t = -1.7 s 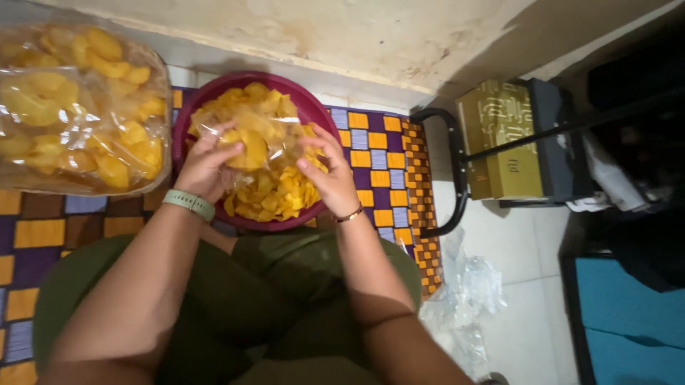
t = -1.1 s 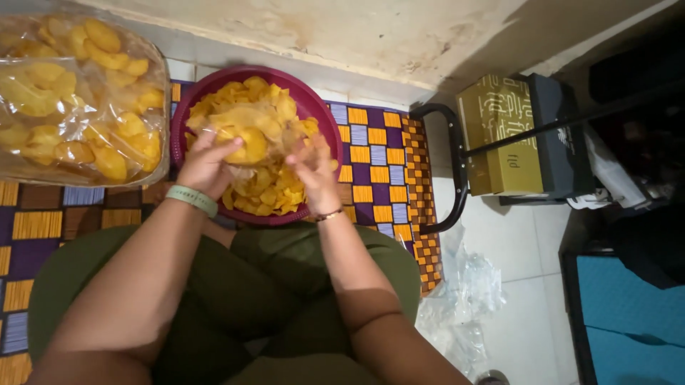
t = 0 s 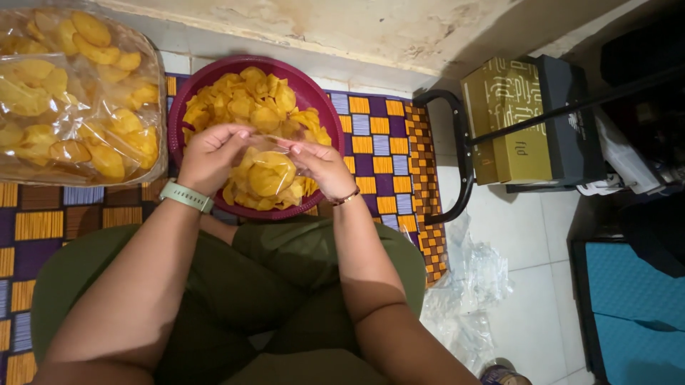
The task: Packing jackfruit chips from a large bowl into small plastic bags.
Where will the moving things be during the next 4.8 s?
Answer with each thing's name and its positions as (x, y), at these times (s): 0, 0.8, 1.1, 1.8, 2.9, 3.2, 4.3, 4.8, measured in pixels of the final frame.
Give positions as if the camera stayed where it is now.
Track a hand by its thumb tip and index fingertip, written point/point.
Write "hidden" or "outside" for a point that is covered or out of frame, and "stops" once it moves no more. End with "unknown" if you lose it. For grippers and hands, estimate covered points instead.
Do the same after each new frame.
small clear plastic bag of chips: (268, 169) (280, 180) (277, 181) (265, 152) (123, 93) (140, 105) (128, 101) (128, 101)
small clear plastic bag: hidden hidden hidden hidden hidden hidden (458, 240) (296, 130)
left hand: (244, 133)/(254, 130) (243, 152)/(249, 145) (236, 155)/(241, 149) (245, 127)/(247, 132) (105, 121)/(104, 106) (129, 124)/(135, 124) (204, 140)/(186, 123) (265, 149)/(270, 125)
right hand: (297, 148)/(285, 142) (317, 150)/(306, 142) (310, 152)/(306, 150) (301, 145)/(303, 140) (406, 151)/(406, 140) (445, 234)/(447, 233) (450, 256)/(449, 263) (341, 143)/(345, 141)

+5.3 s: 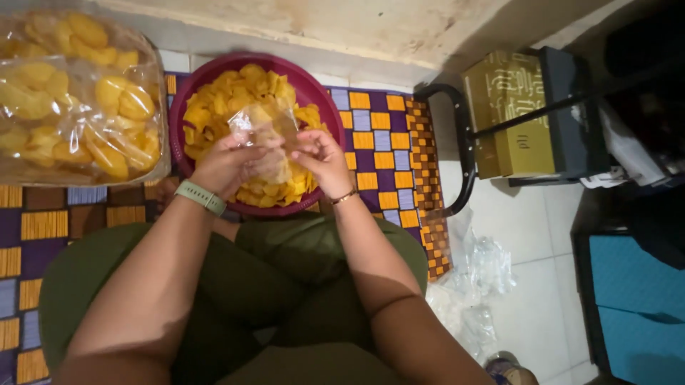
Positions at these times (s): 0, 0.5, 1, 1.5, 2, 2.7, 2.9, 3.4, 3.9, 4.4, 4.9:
small clear plastic bag: (264, 137) (279, 155) (279, 158) (280, 163) (290, 170) (278, 178) (269, 178) (273, 181) (275, 175) (274, 172) (272, 179)
left hand: (265, 150)/(267, 128) (269, 153)/(278, 136) (274, 164)/(283, 148) (275, 167)/(286, 152) (267, 170)/(273, 137) (262, 169)/(278, 149) (254, 161)/(270, 141) (268, 171)/(280, 144) (259, 172)/(277, 138) (253, 168)/(272, 135) (257, 169)/(271, 147)
right hand: (290, 154)/(300, 134) (284, 154)/(287, 140) (291, 153)/(290, 146) (295, 149)/(293, 153) (319, 141)/(316, 142) (296, 150)/(291, 142) (284, 160)/(285, 152) (293, 150)/(293, 155) (306, 142)/(308, 136) (294, 152)/(294, 149) (313, 142)/(310, 142)

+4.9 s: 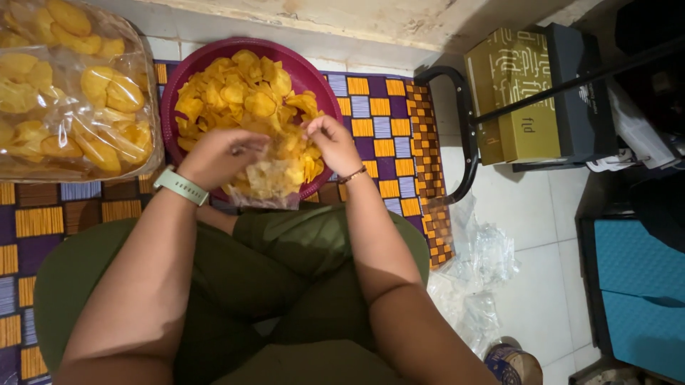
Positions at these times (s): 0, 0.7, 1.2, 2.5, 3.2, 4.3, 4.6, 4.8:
small clear plastic bag: (270, 171) (240, 148) (257, 160) (242, 140) (248, 142) (260, 163) (220, 120) (219, 118)
yellow jackfruit chip: hidden hidden hidden hidden (309, 100) (251, 117) (232, 123) (232, 124)
left hand: (254, 161)/(267, 138) (216, 139)/(222, 103) (242, 159)/(253, 128) (229, 133)/(227, 95) (234, 141)/(237, 103) (257, 156)/(268, 126) (213, 125)/(210, 82) (214, 124)/(211, 87)
right hand: (311, 131)/(308, 132) (296, 150)/(293, 152) (276, 132)/(278, 131) (298, 138)/(301, 125) (314, 109)/(313, 108) (263, 146)/(263, 144) (305, 133)/(302, 129) (291, 150)/(303, 135)

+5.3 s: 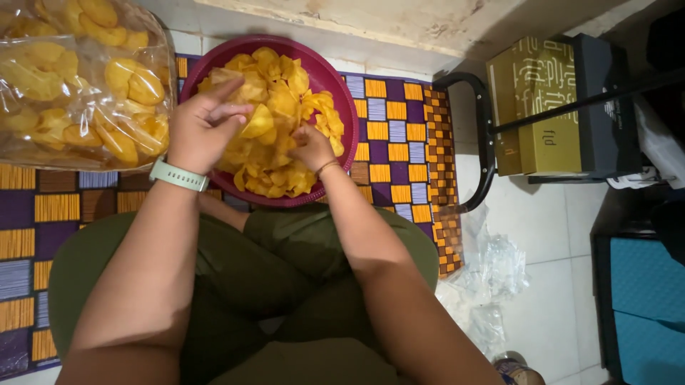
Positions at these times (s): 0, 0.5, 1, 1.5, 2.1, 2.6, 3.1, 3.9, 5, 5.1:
small clear plastic bag: (248, 113) (248, 112) (247, 112) (250, 115) (249, 117) (250, 115) (268, 131) (279, 147) (278, 132) (286, 128)
yellow jackfruit chip: (258, 121) (259, 120) (257, 120) (260, 123) (259, 124) (259, 124) (270, 136) hidden hidden hidden
yellow jackfruit chip: hidden hidden hidden hidden hidden hidden (303, 114) (286, 138) hidden hidden
left hand: (238, 121)/(238, 80) (238, 120)/(235, 78) (239, 121)/(235, 80) (240, 123)/(238, 81) (240, 125)/(239, 81) (240, 125)/(239, 80) (255, 135)/(265, 95) (278, 151)/(287, 115) (273, 147)/(273, 107) (275, 144)/(276, 110)
right hand: (284, 155)/(292, 135) (277, 163)/(276, 140) (283, 161)/(284, 155) (279, 156)/(279, 145) (274, 173)/(274, 162) (286, 148)/(289, 149) (312, 114)/(317, 118) (294, 137)/(299, 136) (311, 114)/(294, 107) (315, 112)/(297, 106)

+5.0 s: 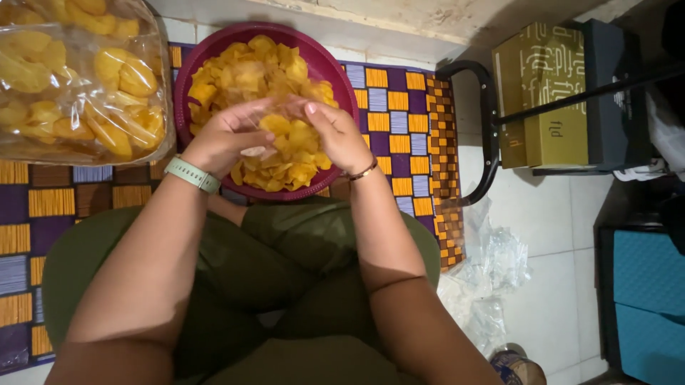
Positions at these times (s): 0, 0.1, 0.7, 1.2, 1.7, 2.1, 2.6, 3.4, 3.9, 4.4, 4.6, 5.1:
small clear plastic bag: (275, 126) (283, 122) (249, 109) (237, 95) (241, 98) (272, 127) (298, 152) (295, 156) (291, 138) (279, 127) stops
yellow jackfruit chip: hidden hidden hidden hidden (304, 127) (329, 94) (317, 106) hidden hidden hidden hidden hidden
left hand: (270, 142)/(270, 101) (272, 139)/(273, 104) (232, 104)/(233, 88) (217, 89)/(220, 86) (221, 104)/(217, 94) (255, 133)/(265, 102) (271, 162)/(292, 128) (274, 165)/(284, 138) (273, 149)/(278, 131) (267, 126)/(272, 98) (267, 120)/(272, 101) (266, 136)/(270, 106)
right hand: (308, 108)/(291, 101) (312, 106)/(294, 100) (300, 159)/(313, 137) (307, 157)/(310, 155) (307, 133)/(312, 127) (336, 96)/(334, 95) (319, 106)/(321, 107) (297, 125)/(291, 126) (324, 92)/(317, 85) (315, 110)/(304, 100) (303, 114)/(295, 99) (316, 103)/(306, 89)

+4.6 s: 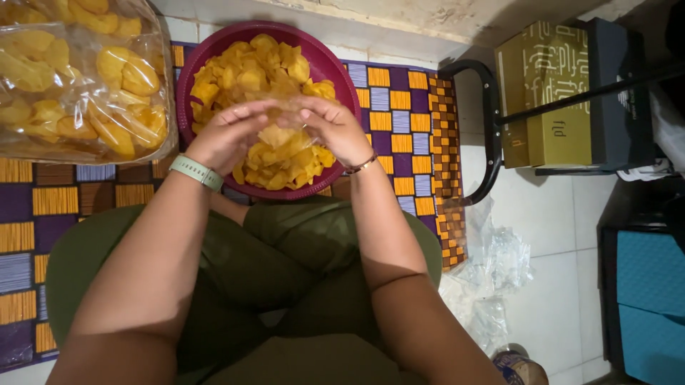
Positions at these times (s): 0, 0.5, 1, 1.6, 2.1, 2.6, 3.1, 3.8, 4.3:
small clear plastic bag: (280, 125) (282, 123) (242, 92) (253, 100) (283, 132) (291, 138) stops
yellow jackfruit chip: hidden hidden hidden hidden (293, 117) (306, 100) (296, 104) (286, 129) (282, 139)
left hand: (268, 116)/(273, 97) (267, 131)/(270, 101) (234, 104)/(232, 72) (244, 113)/(245, 83) (274, 143)/(280, 110) (280, 153)/(289, 115) (279, 158)/(286, 128) (279, 158)/(278, 127) (280, 156)/(282, 134)
right hand: (304, 110)/(295, 94) (316, 99)/(306, 84) (281, 150)/(283, 149) (320, 118)/(319, 110) (310, 112)/(306, 102) (324, 101)/(319, 93) (313, 104)/(309, 96) (299, 126)/(295, 121) (298, 134)/(287, 130)

